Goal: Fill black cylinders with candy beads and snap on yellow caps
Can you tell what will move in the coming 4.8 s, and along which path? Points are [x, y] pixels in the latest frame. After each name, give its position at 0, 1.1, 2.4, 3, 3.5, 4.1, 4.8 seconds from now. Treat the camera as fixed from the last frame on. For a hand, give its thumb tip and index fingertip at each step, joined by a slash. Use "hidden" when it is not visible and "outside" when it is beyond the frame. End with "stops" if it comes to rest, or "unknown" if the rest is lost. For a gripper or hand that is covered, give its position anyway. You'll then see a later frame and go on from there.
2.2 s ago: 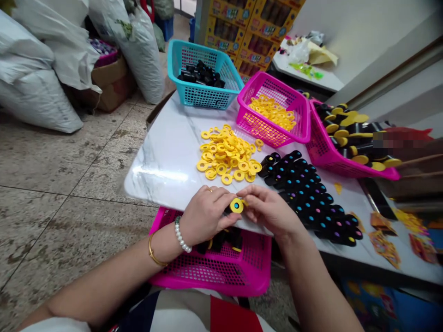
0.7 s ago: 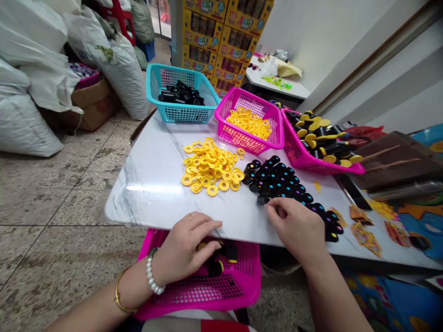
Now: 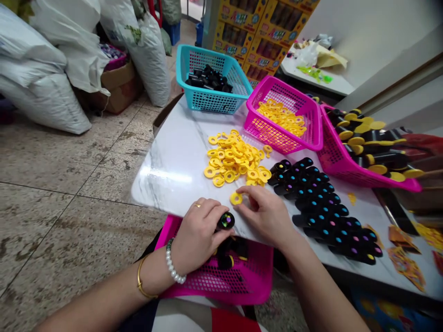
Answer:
black cylinder with candy beads: [226, 221] [225, 222] [223, 224] [246, 270] hidden hidden hidden
yellow flip cap: [236, 198] [228, 222] [228, 223] [250, 270] hidden hidden hidden
black cylinder with candy beads: [300, 220] [300, 220] [300, 220] [300, 220] [301, 219] [231, 214] [236, 216]
yellow flip cap: hidden hidden hidden hidden [255, 189] [251, 188] [253, 221]
left hand: [232, 228]/[231, 211] [234, 228]/[227, 217] [233, 233]/[226, 220] [221, 249]/[228, 223] [214, 236]/[226, 218] [242, 225]/[240, 209] [242, 227]/[237, 211]
right hand: [238, 204]/[238, 195] [228, 214]/[228, 213] [226, 216]/[230, 217] [242, 274]/[245, 257] [308, 227]/[307, 231] [252, 188]/[258, 199] [254, 216]/[254, 214]

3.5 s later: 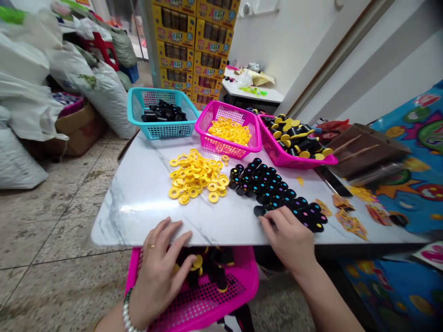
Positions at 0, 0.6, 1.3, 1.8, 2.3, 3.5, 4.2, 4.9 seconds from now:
black cylinder with candy beads: [260, 211] [200, 226] [205, 227] [203, 229] [202, 228] [202, 227] hidden hidden
yellow flip cap: [214, 196] [211, 197] [214, 227] [201, 227] [203, 226] [202, 225] hidden hidden
yellow flip cap: hidden hidden [190, 210] [190, 210] [190, 210] [190, 210] [206, 212] [224, 217]
left hand: [186, 253]/[191, 232] [207, 234]/[203, 219] [208, 235]/[203, 221] [207, 234]/[201, 225] [207, 234]/[201, 225] [204, 234]/[203, 221] [193, 226]/[208, 219] [235, 188]/[232, 179]
right hand: [263, 217]/[265, 220] [210, 197]/[219, 205] [213, 221]/[215, 220] [200, 220]/[207, 222] [198, 219]/[207, 222] [198, 227]/[203, 222] [215, 219]/[212, 210] [214, 251]/[216, 224]

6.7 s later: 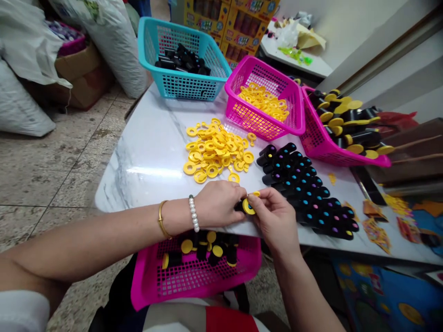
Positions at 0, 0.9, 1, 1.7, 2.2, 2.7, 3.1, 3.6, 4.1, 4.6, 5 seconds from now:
black cylinder with candy beads: [242, 205] [238, 206] [240, 205] [240, 208] [241, 211] [240, 209] [241, 203] [214, 268] hidden hidden hidden
yellow flip cap: [248, 206] [246, 205] [246, 206] [248, 209] [248, 211] [246, 207] [247, 200] [219, 270] hidden hidden hidden
black cylinder with candy beads: hidden hidden hidden hidden hidden hidden hidden [278, 226] [213, 220] [223, 208] [223, 208]
yellow flip cap: [234, 178] [234, 178] [234, 178] [234, 178] [234, 178] [234, 178] [234, 178] [234, 178] [234, 178] [238, 206] [241, 208]
left hand: [248, 216]/[239, 206] [256, 219]/[244, 206] [257, 218]/[247, 204] [252, 206]/[246, 211] [251, 222]/[245, 209] [249, 217]/[242, 207] [249, 213]/[247, 198] [213, 273]/[227, 257] [209, 228]/[218, 214] [225, 219]/[226, 206] [227, 217]/[224, 205]
right hand: [249, 198]/[253, 200] [251, 199]/[255, 204] [251, 199]/[254, 203] [250, 199]/[254, 199] [254, 199]/[257, 206] [246, 212]/[248, 206] [290, 227]/[297, 213] [282, 231]/[280, 235] [226, 210]/[228, 212] [249, 198]/[245, 193] [240, 231]/[244, 201]

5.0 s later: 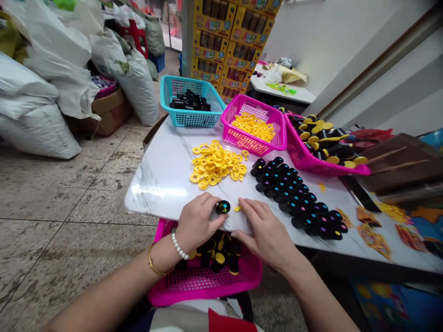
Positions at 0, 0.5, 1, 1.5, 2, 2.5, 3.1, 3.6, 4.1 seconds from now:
black cylinder with candy beads: [222, 207] [223, 207] [220, 208] [219, 210] [220, 212] [224, 224] hidden hidden hidden
yellow flip cap: [237, 208] [228, 215] [225, 207] [224, 209] [225, 210] [226, 220] hidden hidden hidden
black cylinder with candy beads: hidden hidden hidden hidden hidden hidden [261, 187] [223, 206] [217, 204]
left hand: [225, 215]/[222, 205] [225, 214]/[223, 204] [223, 214]/[223, 205] [229, 213]/[222, 203] [226, 217]/[226, 209] [218, 232]/[223, 218] [219, 222]/[221, 210] [220, 211]/[224, 202] [219, 210]/[220, 198]
right hand: [237, 227]/[239, 202] [231, 215]/[228, 207] [222, 198]/[221, 198] [223, 198]/[220, 198] [225, 205]/[229, 204] [220, 232]/[220, 216] [262, 188]/[263, 190] [228, 180]/[225, 179] [231, 195]/[229, 177]

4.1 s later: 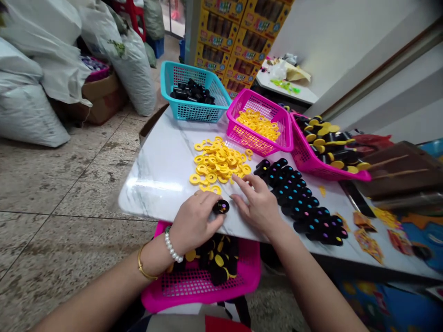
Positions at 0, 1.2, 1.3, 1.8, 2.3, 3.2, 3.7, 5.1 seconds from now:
yellow flip cap: hidden [226, 196] [226, 196] [230, 194] [234, 214] [222, 210] stops
right hand: [235, 197]/[235, 179] [246, 200]/[244, 192] [240, 204]/[240, 191] [238, 197]/[237, 198] [243, 209]/[235, 206] [227, 204]/[231, 206] [227, 204]/[232, 204] [222, 205]/[227, 199]

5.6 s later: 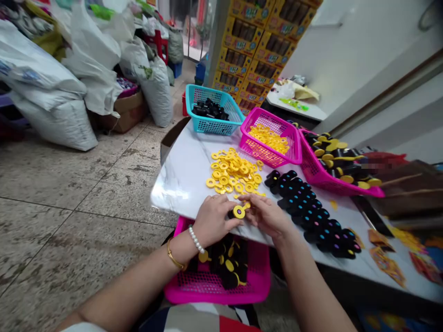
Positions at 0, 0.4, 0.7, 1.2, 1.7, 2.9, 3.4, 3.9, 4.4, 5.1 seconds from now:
black cylinder with candy beads: [234, 213] [233, 212] [234, 213] [234, 224] hidden hidden hidden hidden hidden hidden
yellow flip cap: [239, 211] [238, 211] [239, 211] [238, 221] hidden hidden hidden hidden hidden hidden
yellow flip cap: hidden hidden hidden hidden [215, 189] [277, 223] [264, 216] [262, 218] [263, 215] [263, 218]
left hand: [245, 222]/[240, 211] [245, 220]/[237, 211] [244, 221]/[235, 214] [239, 231]/[234, 219] [209, 188]/[208, 187] [260, 216]/[265, 210] [259, 224]/[260, 221] [268, 219]/[265, 212] [263, 209]/[255, 221] [261, 226]/[263, 220]
right hand: [247, 198]/[240, 200] [241, 206]/[239, 205] [251, 203]/[251, 205] [234, 227]/[237, 217] [241, 243]/[242, 234] [282, 221]/[275, 220] [266, 210]/[264, 214] [266, 211]/[268, 215] [266, 211]/[267, 215] [274, 212]/[267, 210]

